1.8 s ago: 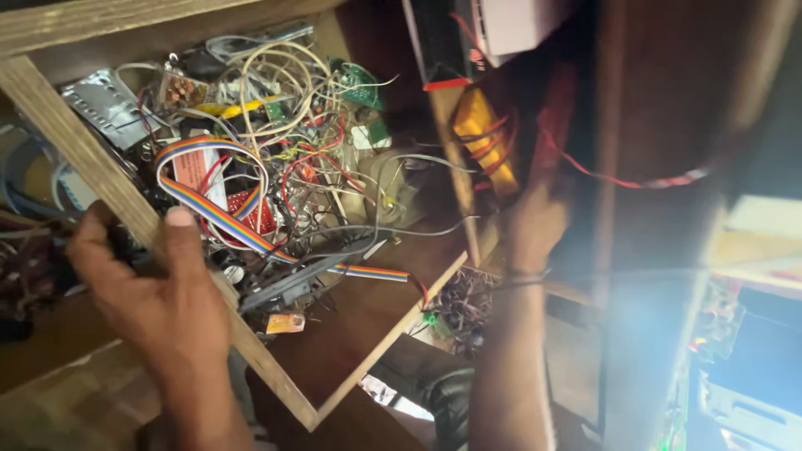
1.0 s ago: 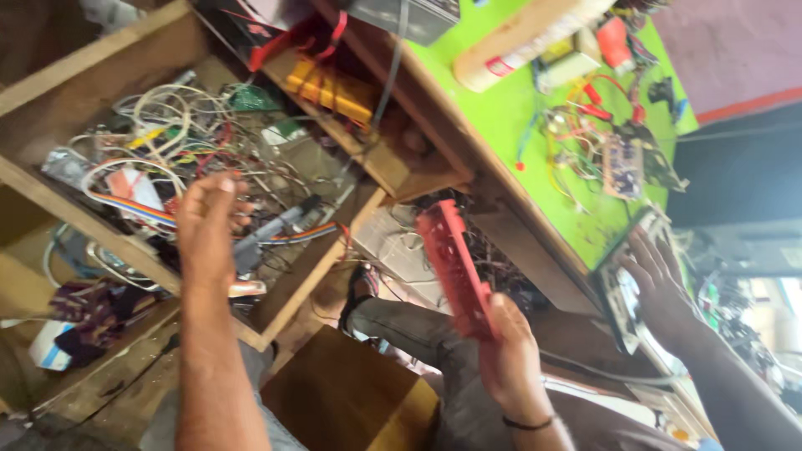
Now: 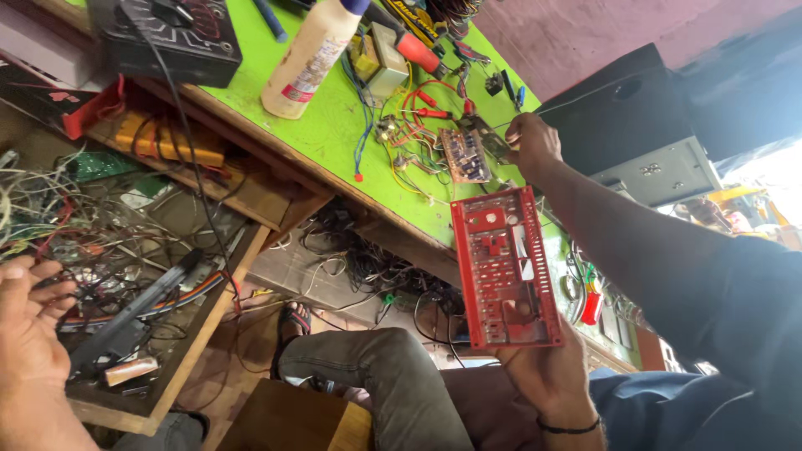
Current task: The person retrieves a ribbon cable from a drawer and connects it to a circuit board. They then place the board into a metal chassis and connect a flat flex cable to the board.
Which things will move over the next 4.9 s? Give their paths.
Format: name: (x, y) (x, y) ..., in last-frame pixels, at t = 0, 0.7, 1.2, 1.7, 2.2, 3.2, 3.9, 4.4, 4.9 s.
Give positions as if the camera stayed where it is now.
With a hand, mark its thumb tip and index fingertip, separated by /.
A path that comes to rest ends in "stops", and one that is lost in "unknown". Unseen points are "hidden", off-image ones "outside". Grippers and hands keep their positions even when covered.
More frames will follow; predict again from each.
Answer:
red plastic casing: (505, 269) (441, 131) (434, 126) stops
black circuit board with colored wires: hidden hidden (458, 142) (458, 142) (458, 142) (458, 142) (458, 142) (444, 151) (534, 231)
grey display chassis with flex cables: (503, 246) (503, 246) (503, 246) (503, 246) (503, 246) (503, 246) (503, 246) (471, 238) (484, 234)
left hand: (22, 277)/(31, 268) outside/(5, 274) outside outside outside (9, 361)/(20, 359) (331, 328)/(311, 310) (413, 190)/(455, 165) (511, 268)/(505, 220)
right hand: (549, 299)/(527, 293) (424, 170)/(445, 164) (426, 200)/(426, 208) (419, 198)/(421, 207) (417, 198)/(420, 207) (398, 214)/(411, 218) (540, 227)/(530, 233) (522, 247)/(512, 250) (523, 241)/(512, 245)

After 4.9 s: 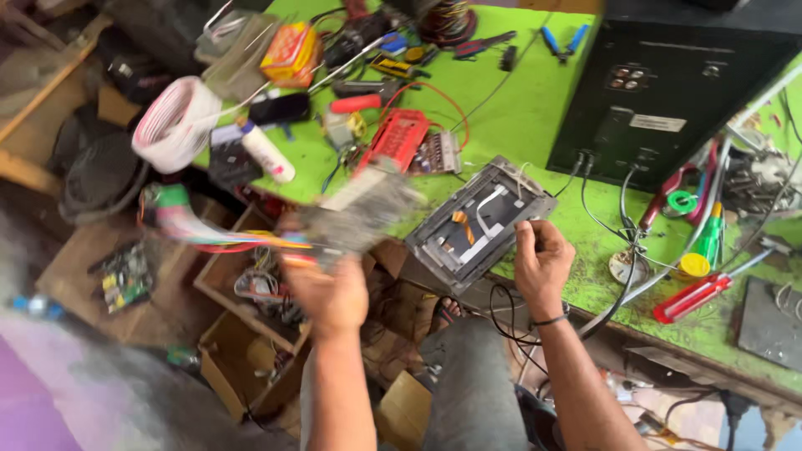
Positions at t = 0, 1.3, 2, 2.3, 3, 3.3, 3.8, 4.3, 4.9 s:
black circuit board with colored wires: (361, 213) (449, 281) (413, 173) (407, 171) (391, 181) (389, 182) (379, 176) (375, 172) (382, 177)
grey display chassis with flex cables: (480, 223) (480, 210) (478, 219) (481, 216) (477, 229) (471, 234) (470, 236) (457, 223) (461, 227)
left hand: (349, 246)/(293, 211) (415, 314)/(395, 273) (371, 174)/(366, 169) (370, 176)/(361, 173) (360, 194)/(357, 185) (368, 197)/(364, 193) (354, 194)/(356, 181) (347, 188)/(351, 174) (355, 187)/(356, 176)
right hand: (523, 222)/(522, 229) (503, 217)/(513, 225) (523, 205)/(522, 206) (530, 212)/(530, 211) (529, 231)/(527, 229) (542, 235)/(546, 230) (521, 262)/(525, 231) (472, 273)/(485, 238) (532, 236)/(559, 213)

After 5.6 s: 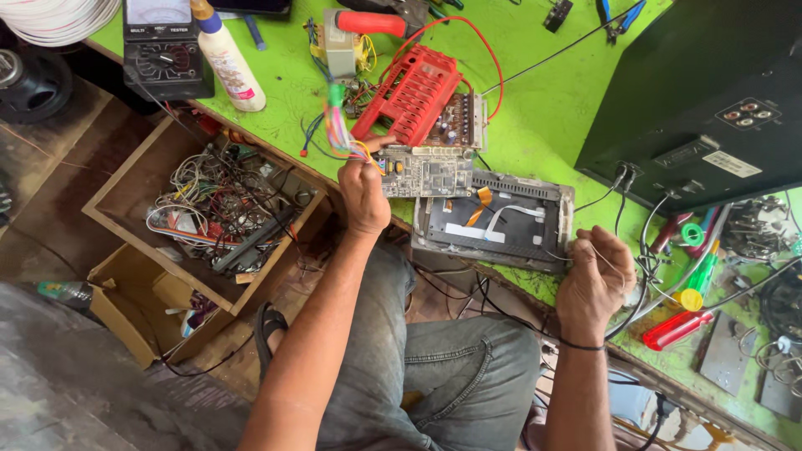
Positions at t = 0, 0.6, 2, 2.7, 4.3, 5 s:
black circuit board with colored wires: (424, 172) (420, 183) (496, 208) (491, 215) (493, 219) (517, 168)
left hand: (370, 166)/(390, 139) (347, 177)/(393, 147) (472, 208)/(459, 185) (462, 216)/(447, 190) outside outside
right hand: (588, 242)/(604, 231) (605, 266)/(621, 238) (570, 254)/(569, 246) (561, 250)/(552, 240) (540, 243)/(552, 238) (578, 144)/(573, 178)

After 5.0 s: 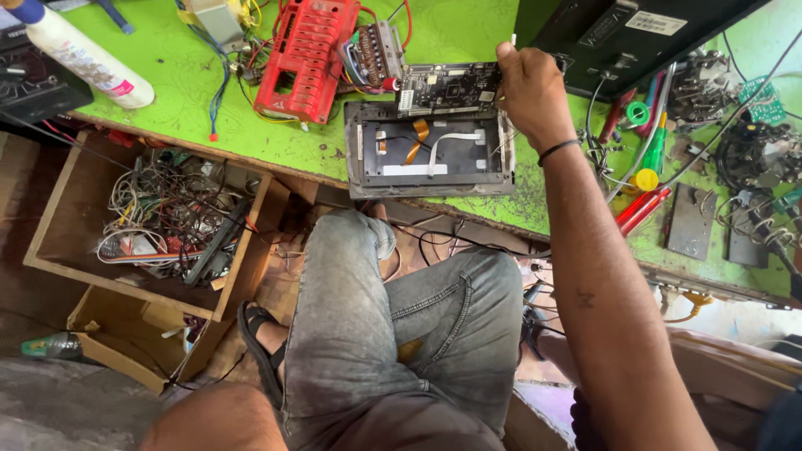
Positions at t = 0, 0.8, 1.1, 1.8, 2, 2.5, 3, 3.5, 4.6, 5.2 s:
black circuit board with colored wires: (449, 88) (447, 90) (448, 91) (451, 91) (450, 93) (445, 65) (393, 73) (317, 167) (346, 188) (348, 189)
left hand: outside/(295, 413) (274, 429)/(277, 377) (263, 432)/(263, 379) (332, 173)/(314, 147) (400, 135)/(363, 82) (407, 100)/(366, 35) (344, 126)/(298, 65) (294, 193)/(249, 165) (325, 202)/(295, 179) (326, 203)/(296, 179)
right hand: (502, 42)/(508, 82) (504, 47)/(513, 86) (506, 46)/(512, 85) (511, 45)/(508, 87) (509, 48)/(504, 92) (531, 54)/(517, 79) (499, 111)/(488, 119) (460, 156)/(463, 148) (419, 151)/(418, 118) (448, 57)/(446, 47)

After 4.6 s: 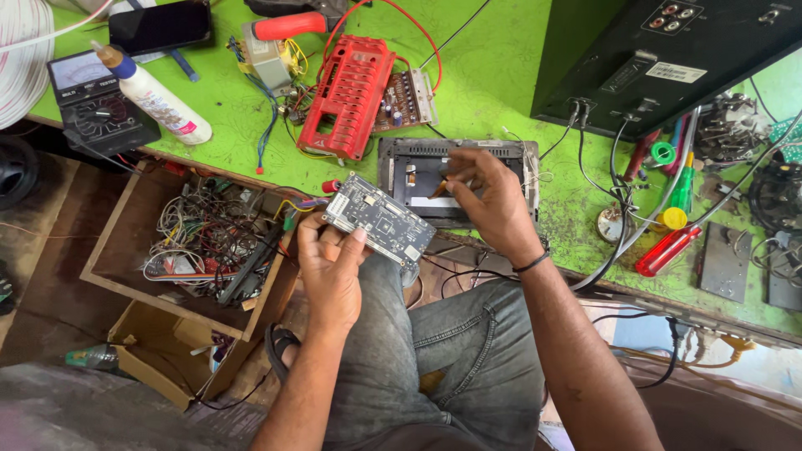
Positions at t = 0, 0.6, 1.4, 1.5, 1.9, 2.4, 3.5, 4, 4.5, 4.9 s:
black circuit board with colored wires: (380, 220) (382, 221) (377, 224) (378, 224) (374, 221) (373, 221) (403, 233) (404, 242) (402, 238) (410, 240)
left hand: (360, 233)/(334, 211) (361, 234)/(335, 211) (355, 235)/(330, 212) (355, 236)/(330, 213) (353, 236)/(327, 214) (354, 234)/(329, 211) (383, 244)/(364, 221) (382, 252)/(367, 221) (390, 255)/(370, 240) (407, 265)/(382, 246)
right hand: (450, 186)/(450, 156) (479, 102)/(477, 93) (430, 191)/(442, 175) (425, 193)/(442, 176) (441, 197)/(461, 187) (415, 330)/(376, 297) (435, 209)/(430, 200) (441, 215)/(435, 205) (422, 235)/(426, 218) (429, 233)/(430, 222)

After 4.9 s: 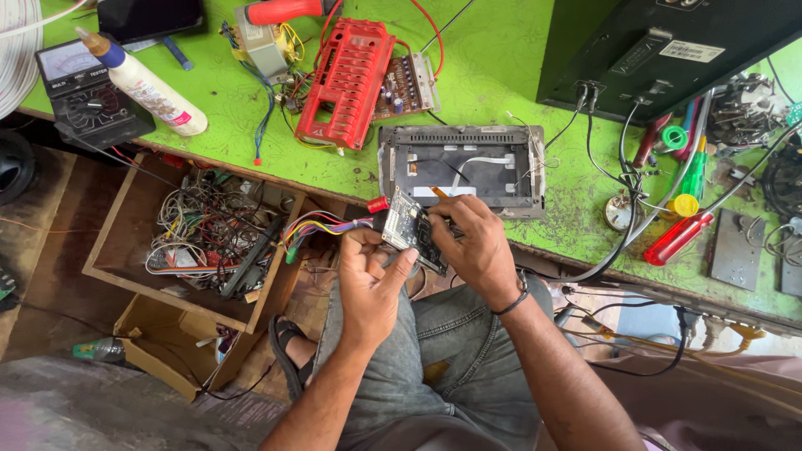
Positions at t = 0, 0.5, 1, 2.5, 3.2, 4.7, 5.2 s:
black circuit board with colored wires: (414, 231) (416, 229) (422, 227) (356, 254) (392, 191) (442, 155) (480, 158)
left hand: (411, 256)/(385, 237) (424, 262)/(400, 246) (429, 258)/(407, 245) (328, 258)/(319, 209) (395, 176)/(382, 134) (418, 188)/(413, 174) (432, 192)/(415, 153)
right hand: (433, 222)/(434, 211) (431, 227)/(431, 215) (435, 224)/(437, 212) (481, 186)/(474, 179) (436, 182)/(444, 176) (482, 194)/(495, 133) (537, 171)/(539, 127)

